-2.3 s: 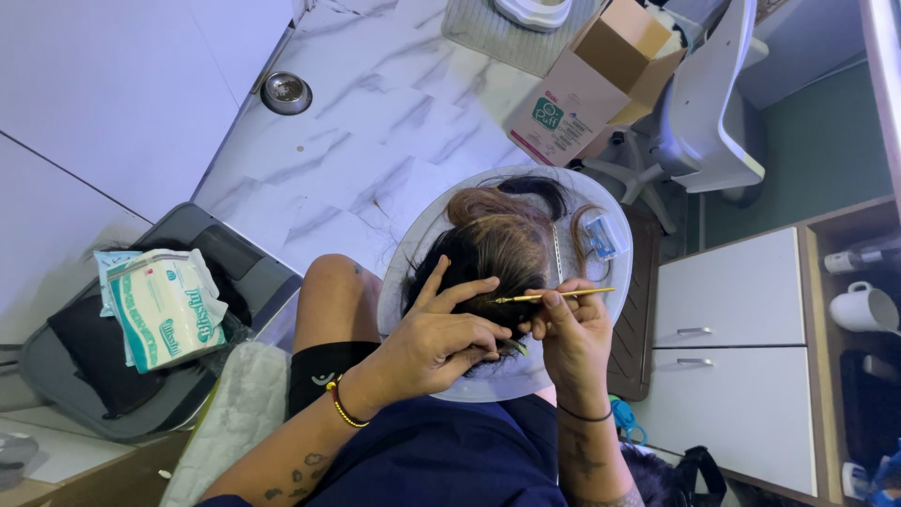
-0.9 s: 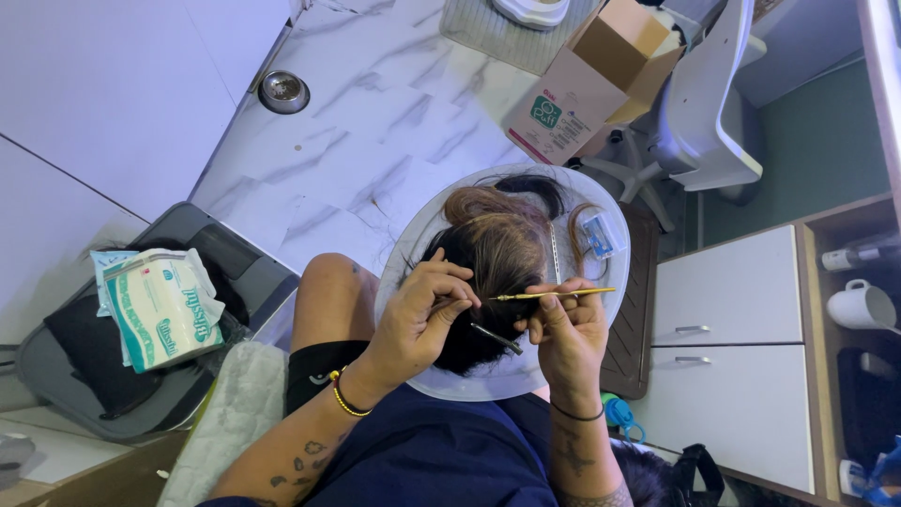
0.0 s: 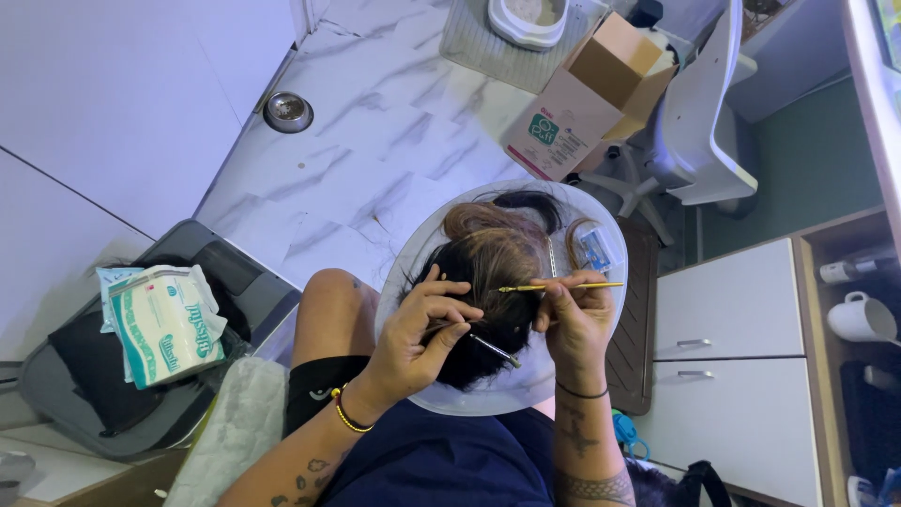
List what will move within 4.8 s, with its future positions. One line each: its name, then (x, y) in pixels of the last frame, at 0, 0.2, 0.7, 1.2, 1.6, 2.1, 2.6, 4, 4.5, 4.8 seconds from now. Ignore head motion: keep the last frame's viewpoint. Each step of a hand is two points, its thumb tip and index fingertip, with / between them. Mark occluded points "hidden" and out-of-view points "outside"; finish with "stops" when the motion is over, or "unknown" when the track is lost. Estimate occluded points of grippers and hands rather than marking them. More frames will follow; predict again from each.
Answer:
gold ventilating hook needle: (560, 287) (565, 271) (580, 302) (553, 322) (552, 318) (545, 311) (544, 311) (561, 298) (576, 265) (606, 274)
left hand: (469, 322)/(463, 324) (472, 324)/(464, 325) (489, 357)/(485, 362) (491, 360)/(486, 361) (489, 360)/(485, 364) (470, 321)/(465, 316) (459, 308)/(456, 309) (468, 312)/(462, 316) (466, 316)/(460, 321) (496, 353)/(484, 356)
right hand: (555, 285)/(569, 283) (559, 267)/(572, 267) (581, 298)/(578, 306) (548, 324)/(561, 321) (551, 319)/(562, 315) (539, 312)/(551, 303) (540, 312)/(549, 305) (560, 294)/(570, 294) (576, 260)/(585, 261) (608, 269)/(609, 273)

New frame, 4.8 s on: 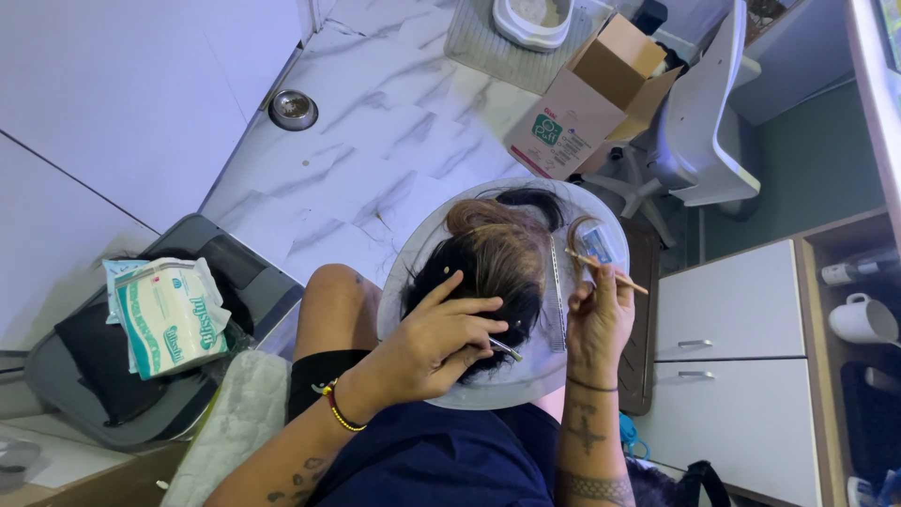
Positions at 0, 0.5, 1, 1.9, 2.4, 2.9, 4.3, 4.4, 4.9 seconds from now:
gold ventilating hook needle: (607, 272) (557, 315) (556, 317) (545, 305) (546, 307) (544, 306) (596, 249) (607, 250) (562, 316)
left hand: (496, 346)/(485, 350) (500, 354)/(490, 353) (498, 355)/(489, 355) (457, 305)/(457, 310) (477, 310)/(470, 308) (456, 303)/(454, 306) (473, 313)/(469, 317) (462, 320)/(461, 321) (491, 348)/(488, 347)
right hand: (609, 267)/(609, 271) (555, 315)/(568, 305) (552, 318)/(567, 312) (540, 307)/(551, 298) (541, 307)/(552, 301) (541, 305)/(551, 299) (583, 243)/(591, 244) (600, 244)/(606, 248) (560, 317)/(566, 311)

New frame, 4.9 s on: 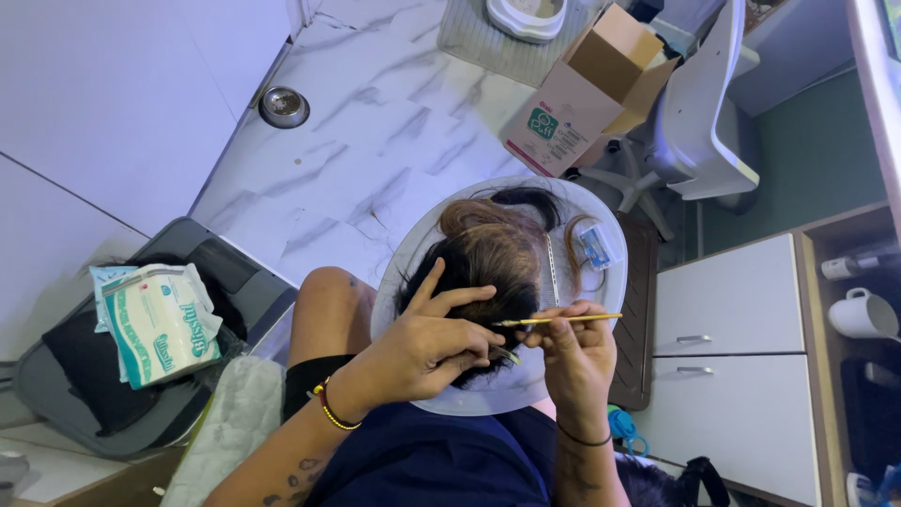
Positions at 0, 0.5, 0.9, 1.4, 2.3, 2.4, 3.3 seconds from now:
gold ventilating hook needle: (560, 320) (556, 316) (546, 303) (544, 305) (548, 306) (548, 309) (561, 312)
left hand: (488, 357)/(485, 356) (486, 355)/(483, 356) (494, 357)/(485, 360) (469, 315)/(465, 312) (466, 307)/(462, 313) (461, 307)/(458, 311) (465, 311)/(465, 313)
right hand: (559, 321)/(565, 315) (551, 319)/(565, 316) (546, 301)/(555, 296) (545, 302)/(555, 298) (548, 305)/(560, 301) (547, 306)/(560, 302) (560, 310)/(570, 313)

